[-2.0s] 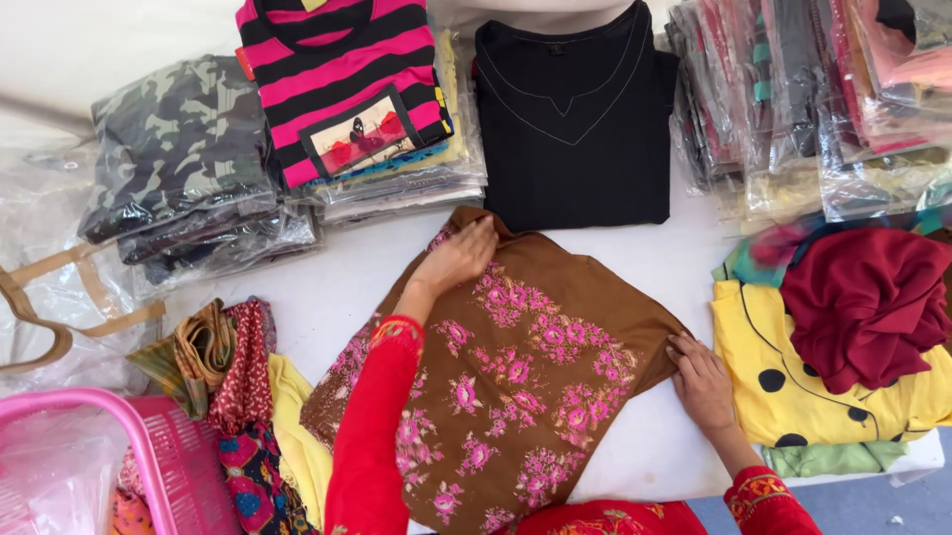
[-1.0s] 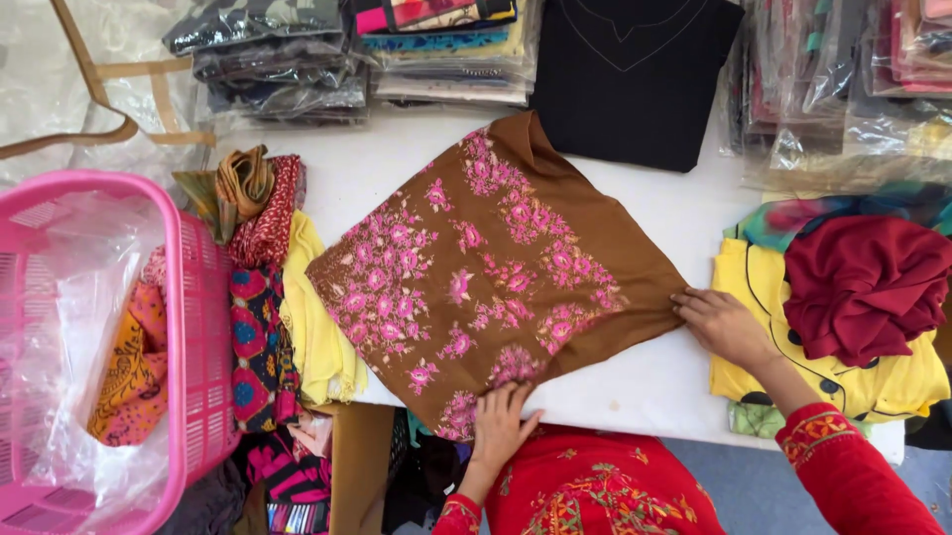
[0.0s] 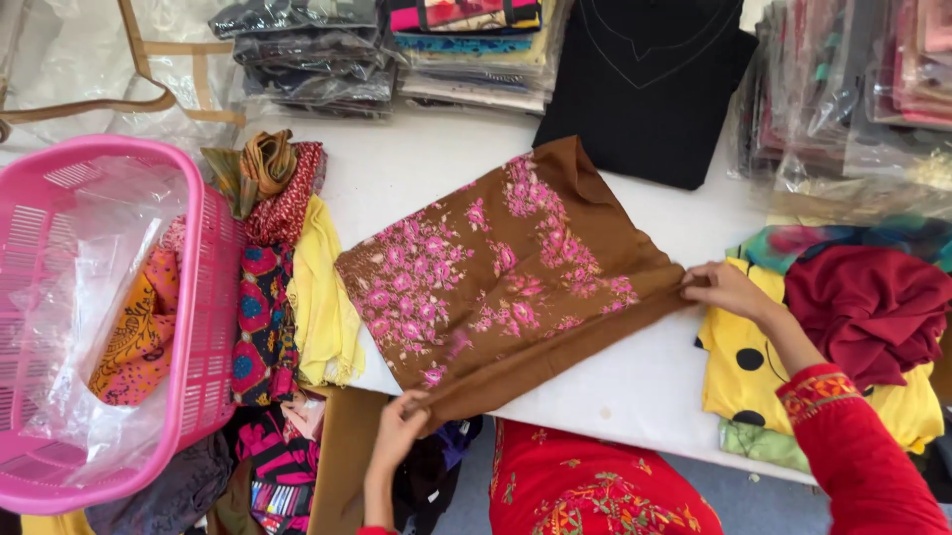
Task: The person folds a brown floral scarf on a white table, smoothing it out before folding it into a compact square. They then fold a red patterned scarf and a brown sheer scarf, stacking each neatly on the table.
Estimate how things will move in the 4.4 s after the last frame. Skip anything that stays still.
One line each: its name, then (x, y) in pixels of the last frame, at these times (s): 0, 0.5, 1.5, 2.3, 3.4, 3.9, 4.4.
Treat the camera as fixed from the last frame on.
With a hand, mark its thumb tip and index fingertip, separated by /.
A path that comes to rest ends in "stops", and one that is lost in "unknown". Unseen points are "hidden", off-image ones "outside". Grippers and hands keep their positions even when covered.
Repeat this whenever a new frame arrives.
brown scarf with pink flowers: (503, 279) (483, 260) (509, 291) (482, 260) (522, 309) (546, 304) (542, 313)
left hand: (426, 413)/(429, 400) (408, 390)/(413, 375) (440, 443)/(430, 426) (390, 321)/(356, 305) (484, 476)/(492, 461) (546, 235)/(557, 222) (530, 185)/(541, 177)
right hand: (685, 295)/(683, 291) (670, 259)/(667, 264) (700, 323)/(698, 315) (604, 174)/(601, 173) (725, 339)/(719, 325) (734, 348)/(729, 331) (737, 360)/(731, 339)

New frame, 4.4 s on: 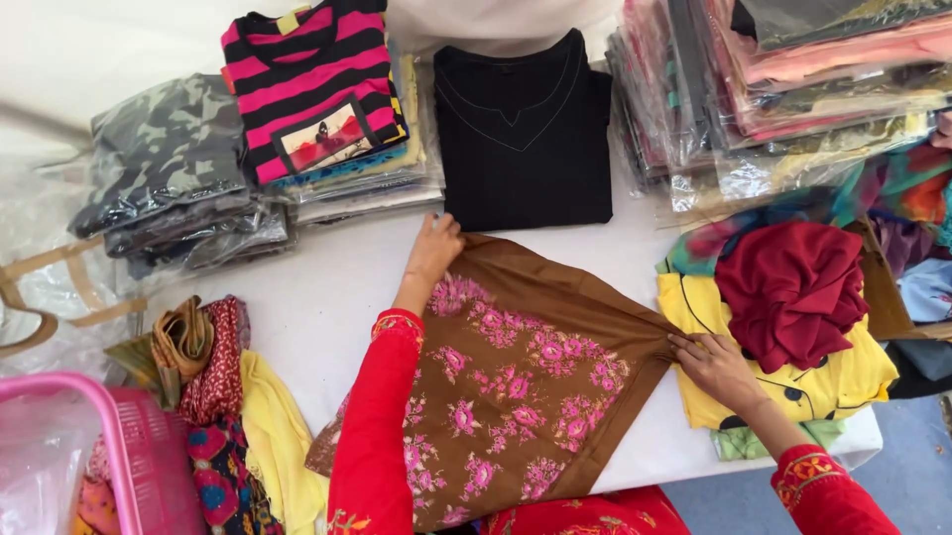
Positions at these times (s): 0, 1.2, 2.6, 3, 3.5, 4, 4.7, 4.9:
brown scarf with pink flowers: (498, 379) (501, 384) (499, 359) (493, 364) (478, 403) (483, 388) (483, 367) (484, 397)
left hand: (446, 255)/(454, 243) (484, 275)/(469, 276) (463, 216)/(453, 209) (481, 234)/(460, 222) (546, 291)/(530, 294) (438, 239)/(430, 246) (475, 219)/(461, 223) (526, 267)/(512, 269)
right hand: (688, 365)/(677, 345) (679, 367)/(674, 348) (683, 367)/(677, 349) (653, 342)/(645, 332) (573, 333)/(563, 323) (621, 327)/(613, 319) (626, 324)/(625, 315) (582, 316)/(578, 308)

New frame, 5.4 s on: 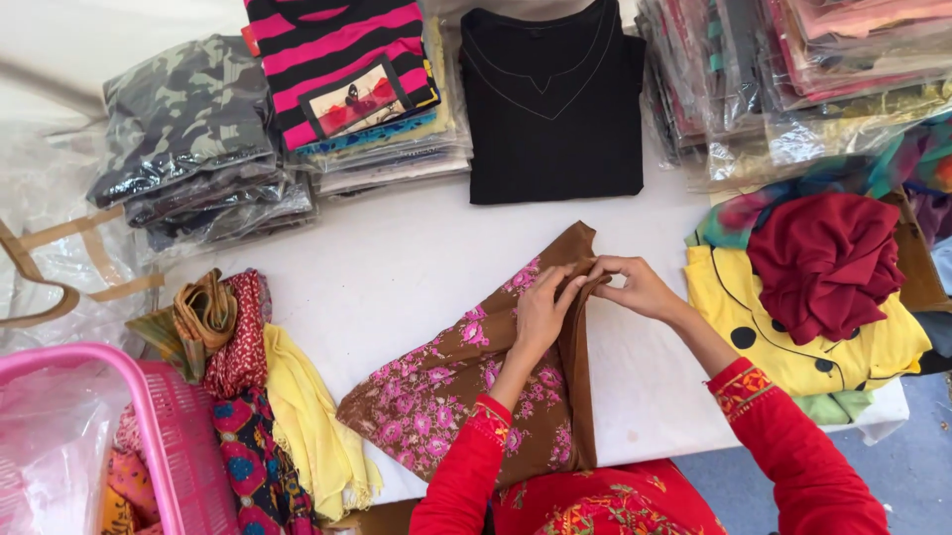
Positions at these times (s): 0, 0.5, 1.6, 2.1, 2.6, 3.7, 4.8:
brown scarf with pink flowers: (483, 372) (523, 340) (472, 307) (463, 315) (481, 346) (504, 281) (538, 293)
left hand: (580, 279)/(571, 270) (494, 338)/(498, 307) (592, 355)/(572, 305) (558, 350)/(555, 344) (543, 401)/(544, 409) (603, 395)/(607, 383) (620, 396)/(600, 350)
right hand: (593, 290)/(585, 284) (686, 232)/(677, 222) (596, 326)/(595, 287) (581, 345)/(587, 315) (572, 315)/(549, 304) (649, 292)/(629, 276) (698, 320)/(672, 300)

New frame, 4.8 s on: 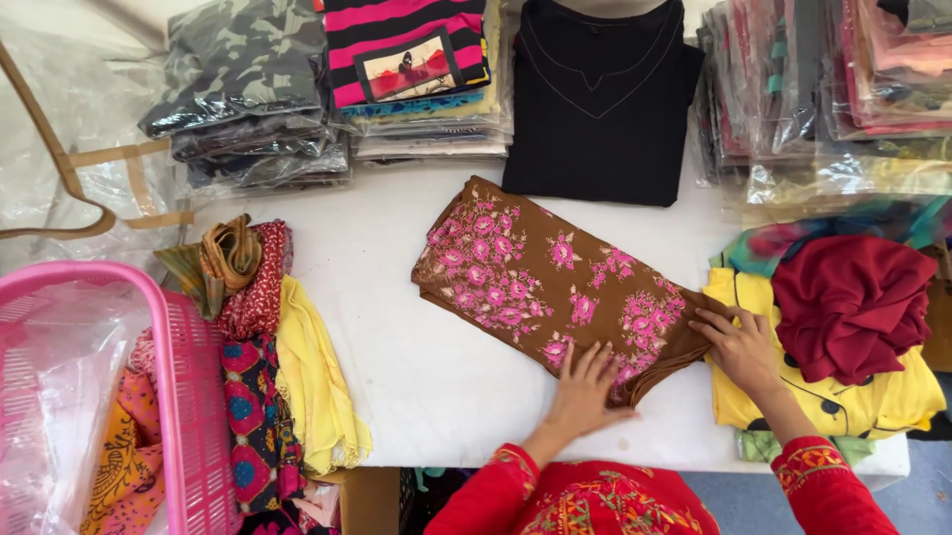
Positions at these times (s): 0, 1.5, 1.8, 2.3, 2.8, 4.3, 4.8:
brown scarf with pink flowers: (558, 290) (486, 251) (488, 253) (533, 334) (520, 327) (529, 314) (521, 345)
left hand: (623, 405)/(611, 356) (542, 316)/(510, 283) (525, 316)/(506, 294) (495, 363)/(498, 352) (506, 373)/(472, 354) (523, 347)/(490, 319) (461, 390)/(449, 363)
right hand: (715, 344)/(692, 320) (544, 297)/(531, 241) (568, 300)/(535, 250) (588, 301)/(584, 294) (552, 285)/(567, 259) (548, 283)/(555, 268) (543, 399)/(527, 389)

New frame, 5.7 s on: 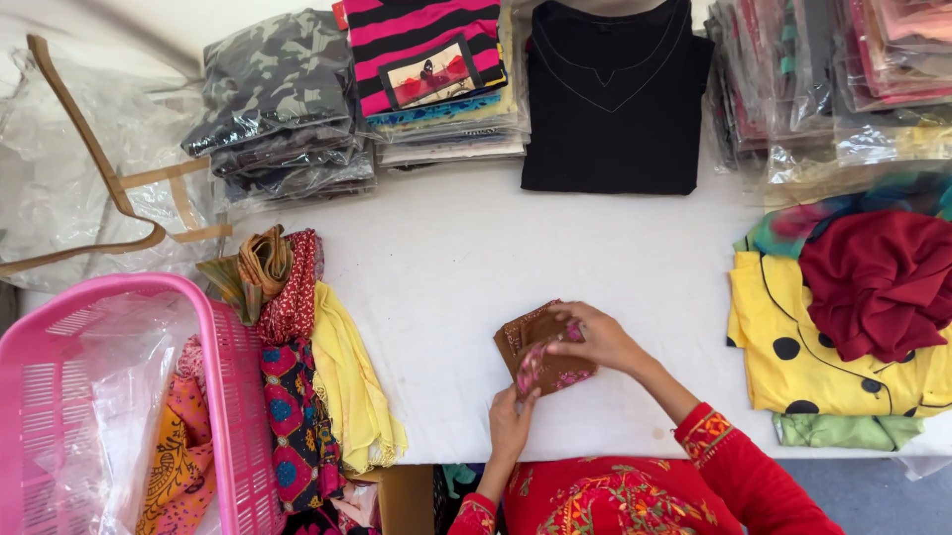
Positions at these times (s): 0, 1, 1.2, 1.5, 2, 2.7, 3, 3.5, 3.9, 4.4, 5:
brown scarf with pink flowers: (546, 351) (532, 346) (532, 345) (531, 346) (541, 343) (557, 365) (541, 384) (515, 329) (508, 340) (504, 337) (499, 336)
brown and green striped scarf: (250, 270) (250, 270) (250, 270) (250, 270) (250, 270) (250, 270) (250, 270) (250, 270) (276, 259) (288, 264) (310, 241)
left hand: (540, 396)/(530, 387) (536, 354)/(522, 319) (535, 354)/(522, 318) (524, 352)/(487, 330) (517, 349)/(509, 341) (535, 372)/(512, 354) (516, 399)/(486, 387) (289, 330)/(271, 318) (259, 232)/(224, 220) (277, 287)/(246, 259) (328, 231)/(282, 216)
right hand: (553, 353)/(551, 318) (527, 354)/(526, 312) (528, 353)/(530, 309) (548, 328)/(560, 295) (562, 328)/(576, 300) (573, 345)/(562, 342) (552, 366)/(546, 359) (527, 322)/(529, 313) (520, 329)/(526, 321) (519, 329)/(525, 323) (511, 329)/(518, 326)

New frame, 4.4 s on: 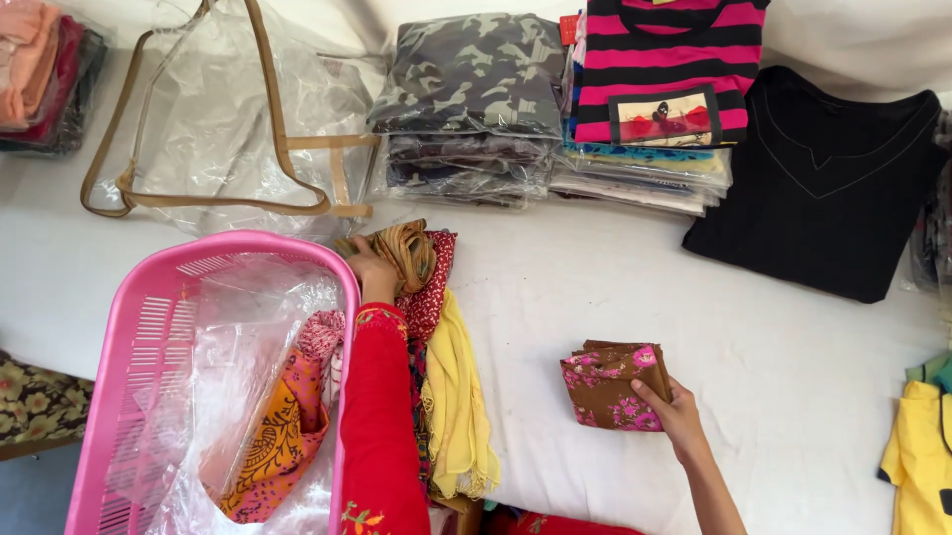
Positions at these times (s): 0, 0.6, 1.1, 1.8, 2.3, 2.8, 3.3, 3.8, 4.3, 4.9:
brown scarf with pink flowers: (614, 386) (609, 384) (615, 386) (550, 245) (561, 249) stops
brown and green striped scarf: (396, 254) (431, 238) (429, 245) (429, 216) (510, 226) (607, 306) (582, 320) (576, 330) (600, 319) (609, 319)
left hand: (378, 275)/(353, 239) (448, 231)/(409, 205) (427, 273)/(398, 235) (406, 244)/(398, 225) (485, 263)/(473, 252) (584, 359)/(585, 333) (534, 346)/(505, 334) (538, 352)/(528, 350) (591, 360)/(569, 334) (599, 326)/(585, 317)
right hand: (637, 384)/(637, 376) (628, 382)/(628, 377) (636, 384)/(635, 376) (571, 241)/(571, 239) (571, 282)/(581, 258) (641, 322)/(615, 317) (629, 330)/(638, 310) (586, 354)/(596, 316) (591, 358)/(598, 323) (622, 319)/(634, 305)

